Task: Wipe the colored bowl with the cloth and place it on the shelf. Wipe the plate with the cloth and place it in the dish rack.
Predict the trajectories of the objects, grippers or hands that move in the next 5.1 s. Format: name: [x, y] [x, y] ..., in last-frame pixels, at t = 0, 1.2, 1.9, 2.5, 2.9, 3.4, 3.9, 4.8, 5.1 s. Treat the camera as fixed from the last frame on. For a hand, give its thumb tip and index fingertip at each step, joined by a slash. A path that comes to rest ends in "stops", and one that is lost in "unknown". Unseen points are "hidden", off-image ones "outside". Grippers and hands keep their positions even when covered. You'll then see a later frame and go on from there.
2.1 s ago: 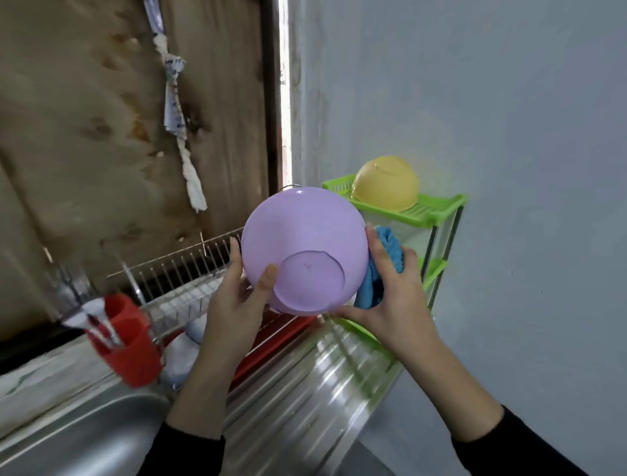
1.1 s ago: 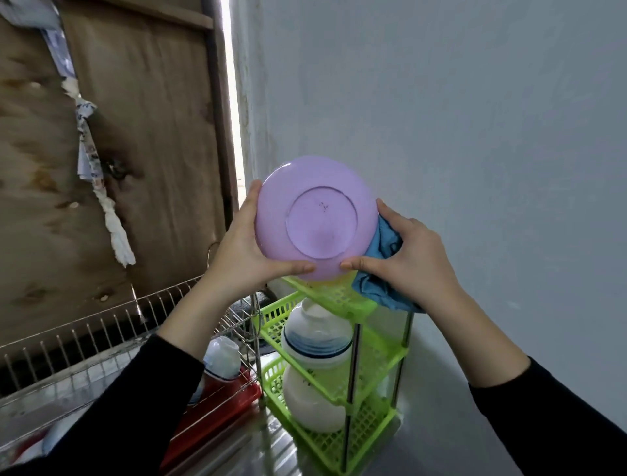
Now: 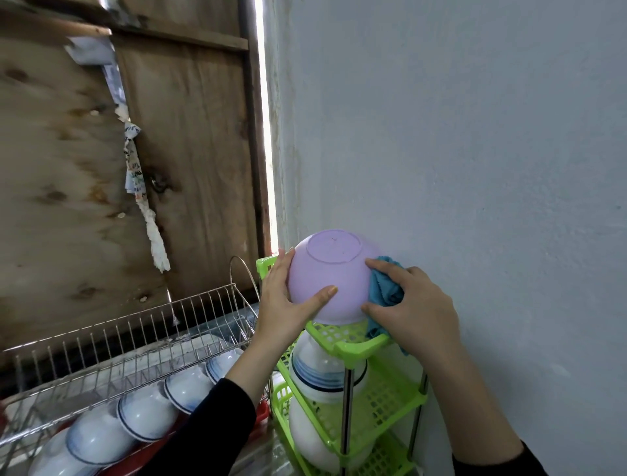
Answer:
purple plastic bowl: [334, 275] outside hidden hidden hidden hidden hidden hidden hidden
blue cloth: [385, 292] outside hidden hidden hidden hidden hidden hidden hidden
right hand: [366, 301]/[367, 257] outside unknown

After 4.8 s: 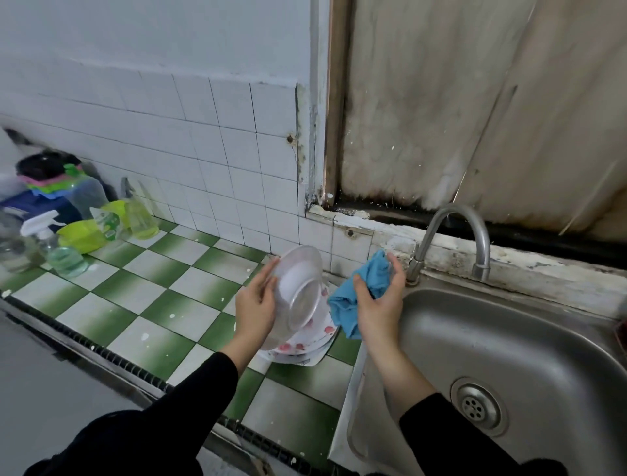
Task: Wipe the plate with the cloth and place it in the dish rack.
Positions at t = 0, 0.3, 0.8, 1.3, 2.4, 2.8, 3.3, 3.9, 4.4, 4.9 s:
blue cloth: [358, 292] [286, 248] [352, 248] [444, 245] [366, 209] [457, 257] [397, 196] [502, 251] [467, 230] [315, 259]
white plate with red roses: [296, 296] [303, 259] [358, 239] [377, 234] [389, 239] [378, 204] [388, 217] [399, 208] [385, 267] [357, 269]
left hand: [270, 277]/[275, 255] [260, 245]/[258, 220] [305, 228]/[303, 202] [314, 214]/[307, 186] [333, 204]/[336, 174] [295, 193]/[296, 168] [352, 181]/[364, 155] [291, 174]/[329, 192] [315, 226]/[325, 201] [289, 219]/[297, 190]
right hand: [355, 276]/[379, 252] [280, 230]/[290, 203] [358, 245]/[355, 210] [451, 217]/[451, 184] [352, 216]/[367, 176] [450, 241]/[475, 216] [375, 200]/[392, 154] [535, 207]/[523, 208] [445, 204]/[438, 199] [306, 289]/[307, 231]

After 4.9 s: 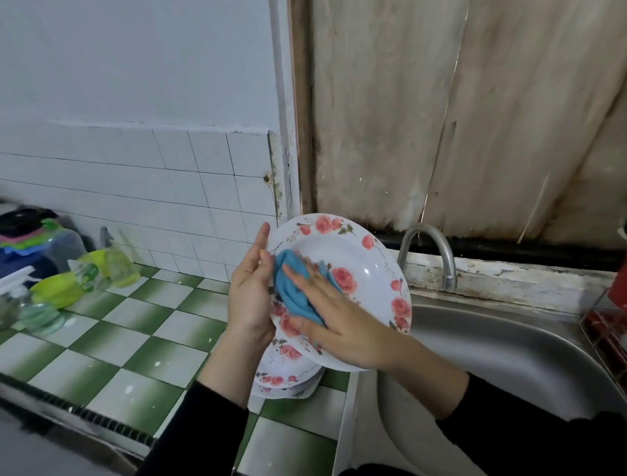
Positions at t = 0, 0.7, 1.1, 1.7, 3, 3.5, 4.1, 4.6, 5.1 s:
blue cloth: [297, 285] [323, 290] [296, 316] [350, 282] [340, 258] [293, 328] [285, 322] [279, 324] [291, 300]
white plate with red roses: [338, 292] [315, 297] [319, 303] [320, 316] [341, 329] [314, 304] [303, 305] [305, 310] [325, 321]
left hand: [271, 250]/[276, 224] [262, 258]/[267, 232] [261, 264]/[270, 241] [274, 278]/[287, 264] [290, 281]/[304, 267] [249, 272]/[257, 252] [250, 266]/[266, 268] [261, 269]/[266, 249] [276, 273]/[283, 253]
right hand: [291, 314]/[288, 259] [331, 297]/[326, 256] [308, 324]/[311, 276] [340, 285]/[362, 246] [336, 246]/[352, 212] [306, 333]/[299, 292] [300, 327]/[299, 286] [274, 340]/[279, 294] [283, 321]/[287, 276]

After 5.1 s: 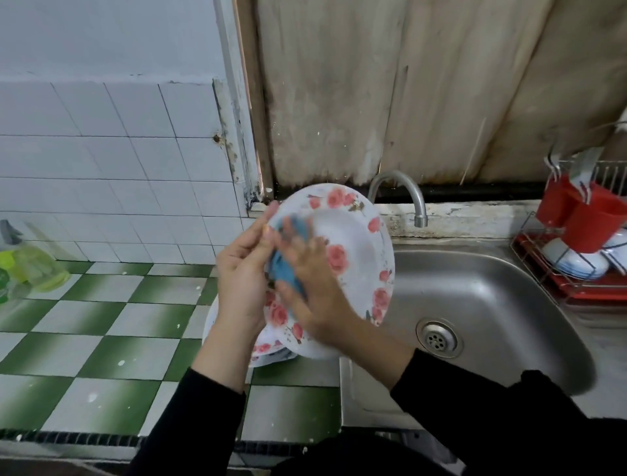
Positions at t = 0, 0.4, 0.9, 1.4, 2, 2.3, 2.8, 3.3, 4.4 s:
blue cloth: [286, 257] [376, 222] [461, 270] [560, 265] outside outside outside outside outside
white plate with red roses: [327, 270] [336, 267] [460, 255] [593, 266] [538, 261] [573, 271] outside outside outside
left hand: [268, 230]/[272, 207] [293, 223]/[300, 213] [408, 211]/[432, 221] [570, 227]/[553, 199] [513, 242]/[487, 229] [526, 251]/[509, 234] [592, 280]/[575, 261] outside outside
right hand: [280, 279]/[278, 233] [369, 223]/[390, 183] [456, 280]/[458, 234] [553, 287]/[567, 231] outside outside outside outside outside

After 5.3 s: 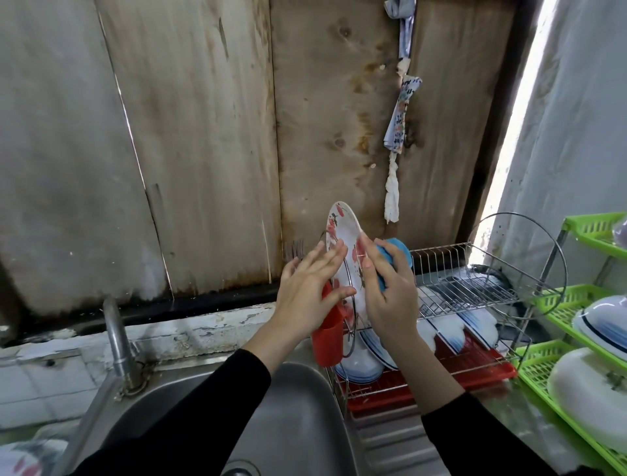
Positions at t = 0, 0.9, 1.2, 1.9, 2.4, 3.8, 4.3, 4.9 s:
blue cloth: [394, 260] [362, 340] [234, 421] outside outside outside outside outside
white plate with red roses: [18, 464] [18, 464] [18, 464] [18, 464] outside outside outside [50, 440]
left hand: [353, 283]/[344, 240] [242, 404]/[249, 360] [136, 471]/[160, 432] outside outside outside outside outside
right hand: [370, 258]/[367, 233] [325, 366]/[331, 321] [210, 457]/[203, 401] outside outside outside outside outside

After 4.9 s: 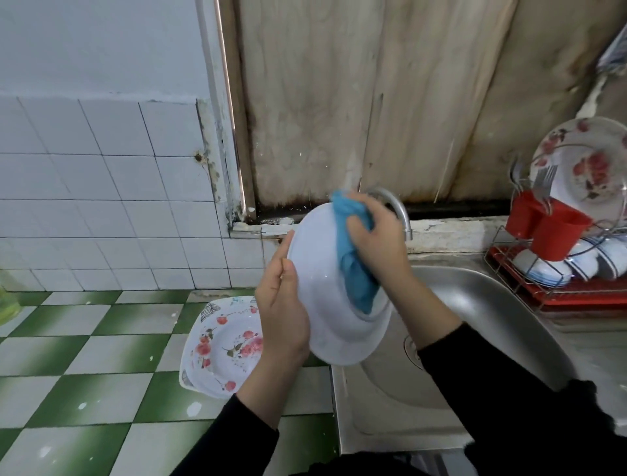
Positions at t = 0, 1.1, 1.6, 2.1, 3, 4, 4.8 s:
blue cloth: [353, 250] [349, 273] [356, 283] [393, 287] [309, 287] [319, 288] [377, 281]
white plate with red roses: [339, 283] [333, 263] [311, 261] [322, 271] [319, 279] [311, 272] [313, 267]
left hand: [288, 259]/[292, 232] [268, 247]/[269, 216] [241, 255]/[243, 228] [252, 261]/[254, 233] [264, 265]/[262, 238] [246, 258]/[248, 231] [243, 259]/[243, 232]
right hand: [349, 221]/[339, 200] [341, 259]/[336, 214] [359, 252]/[359, 215] [396, 255]/[393, 232] [307, 301]/[305, 266] [317, 297]/[312, 258] [381, 236]/[383, 219]

